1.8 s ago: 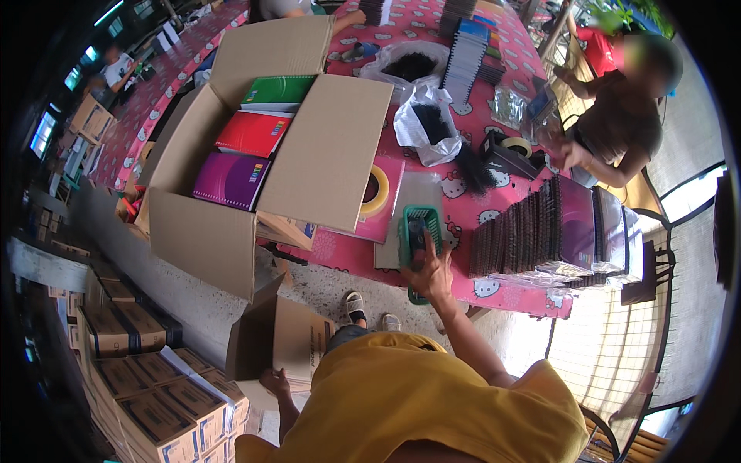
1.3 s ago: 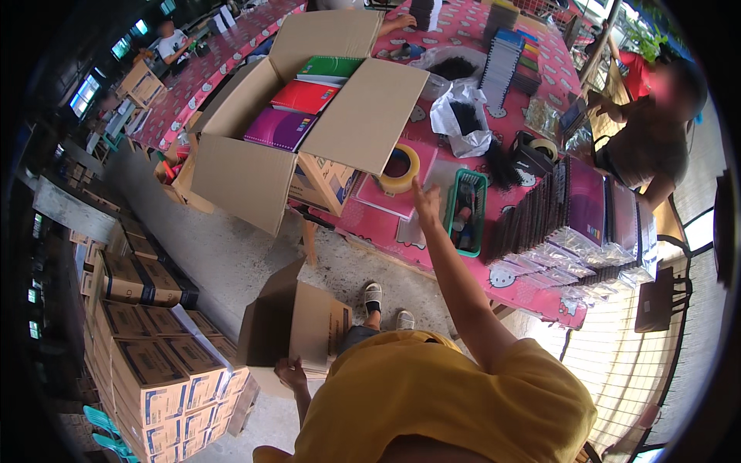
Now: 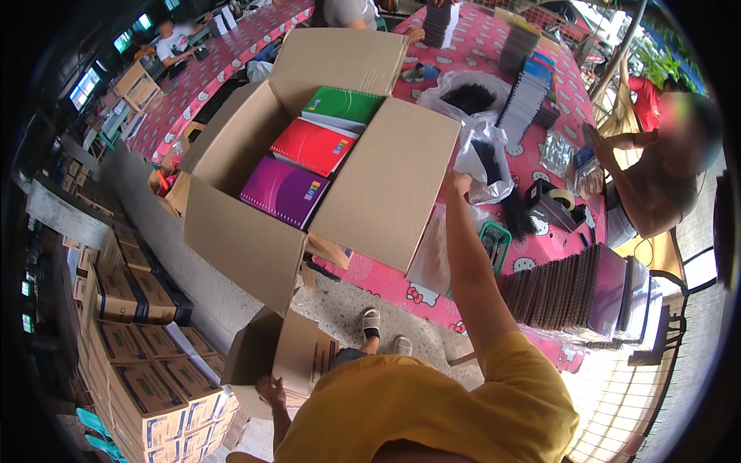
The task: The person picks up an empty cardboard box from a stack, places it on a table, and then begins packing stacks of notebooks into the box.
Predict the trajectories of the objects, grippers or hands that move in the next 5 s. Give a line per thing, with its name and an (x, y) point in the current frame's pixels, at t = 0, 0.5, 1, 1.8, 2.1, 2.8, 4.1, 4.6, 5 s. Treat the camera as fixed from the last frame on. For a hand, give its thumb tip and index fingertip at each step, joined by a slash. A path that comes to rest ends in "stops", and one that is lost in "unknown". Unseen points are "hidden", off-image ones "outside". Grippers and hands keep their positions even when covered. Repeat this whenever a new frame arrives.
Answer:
empty Pocket Memo cardboard box: (281, 359) (270, 350) (186, 395) (48, 323) outside (461, 454) (460, 334) (469, 290) (481, 284)
open cardboard box of large notebooks: (299, 168) (299, 168) (299, 168) (294, 165) (286, 167) (267, 173) stops
green plastic basket: (492, 249) (492, 249) (492, 249) (492, 249) (495, 257) (491, 285) (461, 379) (439, 374) (421, 361)
left hand: (283, 380)/(275, 384) (269, 388)/(262, 394) (203, 457)/(192, 462) unknown
right hand: (452, 170)/(456, 172) (449, 266)/(461, 249) (461, 286)/(475, 264) (293, 226)/(318, 176) (460, 298)/(481, 288) (476, 318)/(481, 311) (450, 425)/(453, 424) (451, 415)/(450, 412) (443, 398)/(441, 396)

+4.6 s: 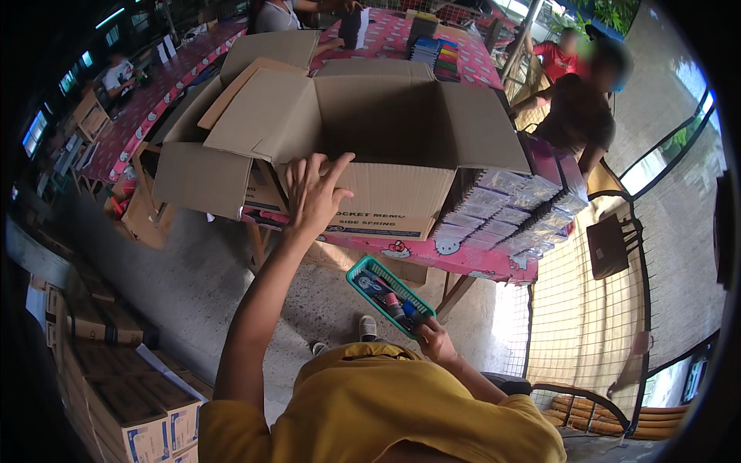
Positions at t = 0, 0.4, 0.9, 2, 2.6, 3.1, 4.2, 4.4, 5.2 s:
empty Pocket Memo cardboard box: (370, 156) (379, 153) (340, 204) (340, 204) (375, 161) (351, 149) stops
green plastic basket: (391, 296) (370, 287) (225, 323) (99, 425) (99, 425) hidden hidden hidden hidden
wrapped purple notebook bundle: hidden hidden hidden hidden hidden (560, 237) (536, 233) (537, 230) (587, 274)
left hand: (350, 191)/(353, 158) (359, 198)/(366, 169) (230, 330)/(175, 292) (195, 411)/(177, 382) (333, 180)/(353, 156) (373, 241)/(390, 189) (542, 278)/(513, 252) (537, 279)/(512, 250) (599, 307)/(612, 229)
right hand: (419, 336)/(416, 331) (404, 321)/(400, 317) (278, 331)/(269, 331) (289, 341)/(289, 324) (453, 363)/(457, 357) (483, 305)/(489, 294) (553, 209)/(540, 216) (554, 214)/(543, 218) (602, 279)/(594, 255)

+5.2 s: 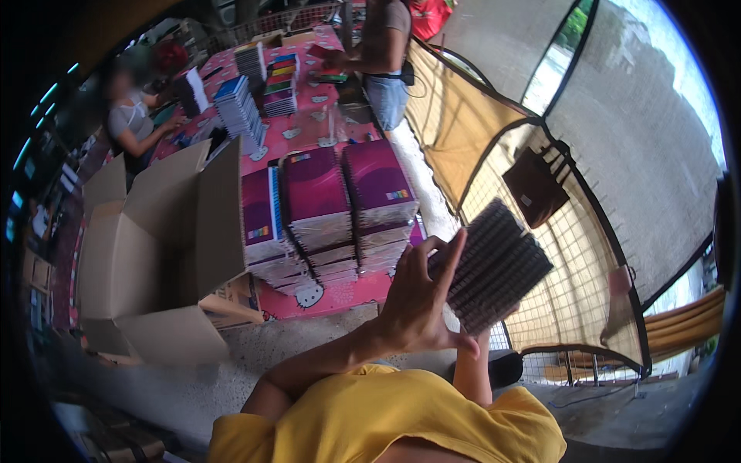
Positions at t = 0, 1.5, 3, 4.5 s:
wrapped purple notebook bundle: (492, 266) (189, 252) (175, 254) (175, 254)
wrapped purple notebook bundle: (380, 181) hidden (428, 192) (198, 238)
left hand: (478, 349)/(462, 235) (151, 332)/(136, 306) (434, 293)/(405, 237) (137, 321)/(122, 290)
right hand: (510, 272)/(493, 240) (181, 232)/(186, 244) (470, 186)/(445, 185) (192, 232)/(201, 237)

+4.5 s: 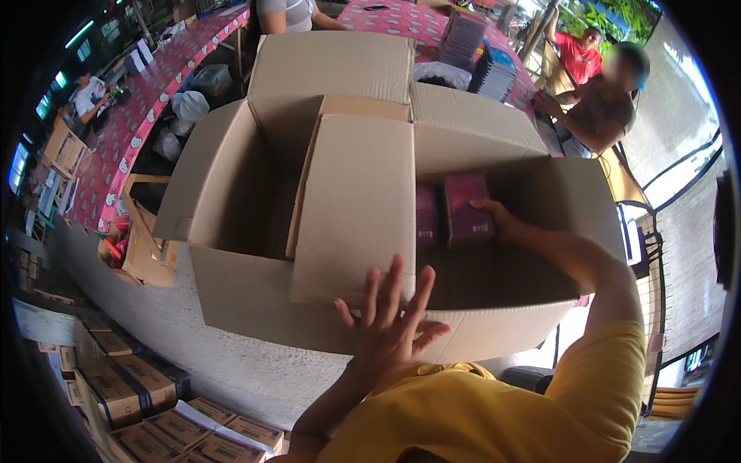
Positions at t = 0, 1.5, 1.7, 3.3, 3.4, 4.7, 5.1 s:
wrapped purple notebook bundle: (617, 264) (617, 264) (617, 264) (665, 312) (667, 311) (434, 271) (423, 274)
left hand: (449, 325)/(423, 270) (597, 358)/(598, 333) (581, 327)/(574, 310) (656, 343)/(677, 285) (657, 344)/(678, 284) (440, 347)/(402, 343) (450, 391)/(460, 371)
right hand: (473, 202)/(462, 208) (685, 300)/(682, 276) (622, 269)/(614, 265) (646, 281)/(637, 264) (648, 280)/(639, 262) (433, 251)/(425, 260) (423, 252)/(411, 272)

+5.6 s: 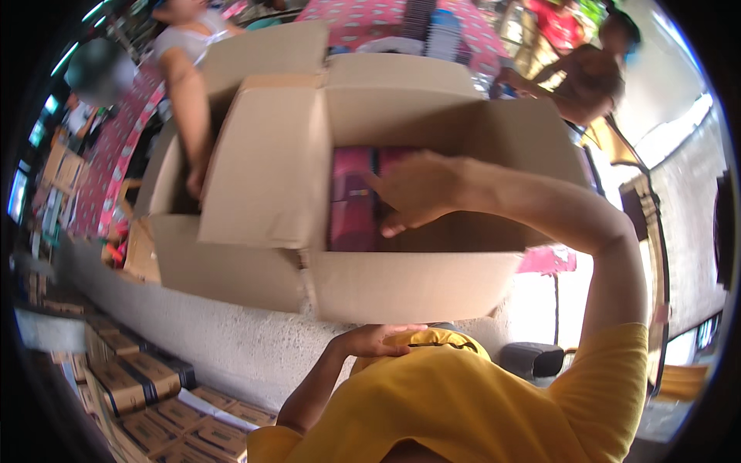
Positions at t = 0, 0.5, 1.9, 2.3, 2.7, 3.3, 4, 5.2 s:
wrapped purple notebook bundle: (611, 181) (611, 181) (670, 263) (428, 184) (402, 215) (399, 226) stops
small wrapped purple notebook bundle: hidden hidden hidden hidden hidden hidden (583, 175) (632, 235)
small wrapped purple notebook bundle: (596, 183) (596, 183) (596, 183) (596, 183) (596, 183) (596, 183) (596, 183) (550, 186)
left hand: (413, 354)/(426, 328) (570, 294)/(570, 256) (624, 330)/(620, 194) (268, 363)/(168, 324) (188, 344)/(153, 347) (177, 345)/(144, 326) (559, 277)/(541, 234) (576, 263)/(542, 184)
right hand: (388, 227)/(384, 188) (650, 187)/(635, 174) (660, 242)/(643, 201) (437, 165)/(423, 178) (415, 207)/(408, 222) (408, 185)/(418, 196) (601, 177)/(579, 173) (632, 297)/(650, 191)

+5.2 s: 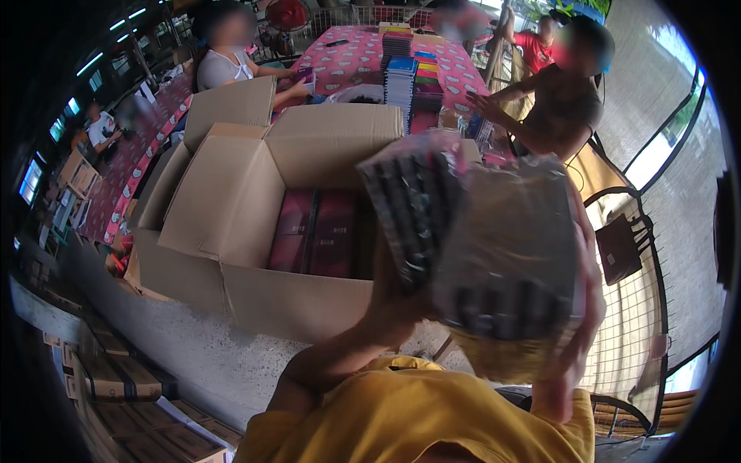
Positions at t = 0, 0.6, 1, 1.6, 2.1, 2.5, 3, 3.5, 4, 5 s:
small wrapped purple notebook bundle: (509, 255) (362, 208) (379, 214) (363, 221) stops
small wrapped purple notebook bundle: (415, 208) (220, 220) (217, 224) (223, 220) (391, 244) (395, 270) (406, 276) (399, 263) (367, 259) (367, 259)
left hand: (446, 292)/(414, 209) (189, 239)/(216, 209) (190, 238)/(221, 214) (197, 230)/(224, 205) (185, 228)/(213, 186) (199, 232)/(218, 194) (210, 231)/(222, 193) (245, 233)/(234, 193) (249, 231)/(233, 195) (425, 228)/(419, 220)
right hand: (515, 339)/(545, 193) (350, 215)/(368, 190) (379, 241)/(388, 203) (373, 214)/(379, 190) (341, 237)/(358, 222) (369, 266)/(386, 250) (393, 274)/(394, 264) (373, 254)/(371, 234) (347, 240)/(338, 214) (520, 212)/(501, 224)

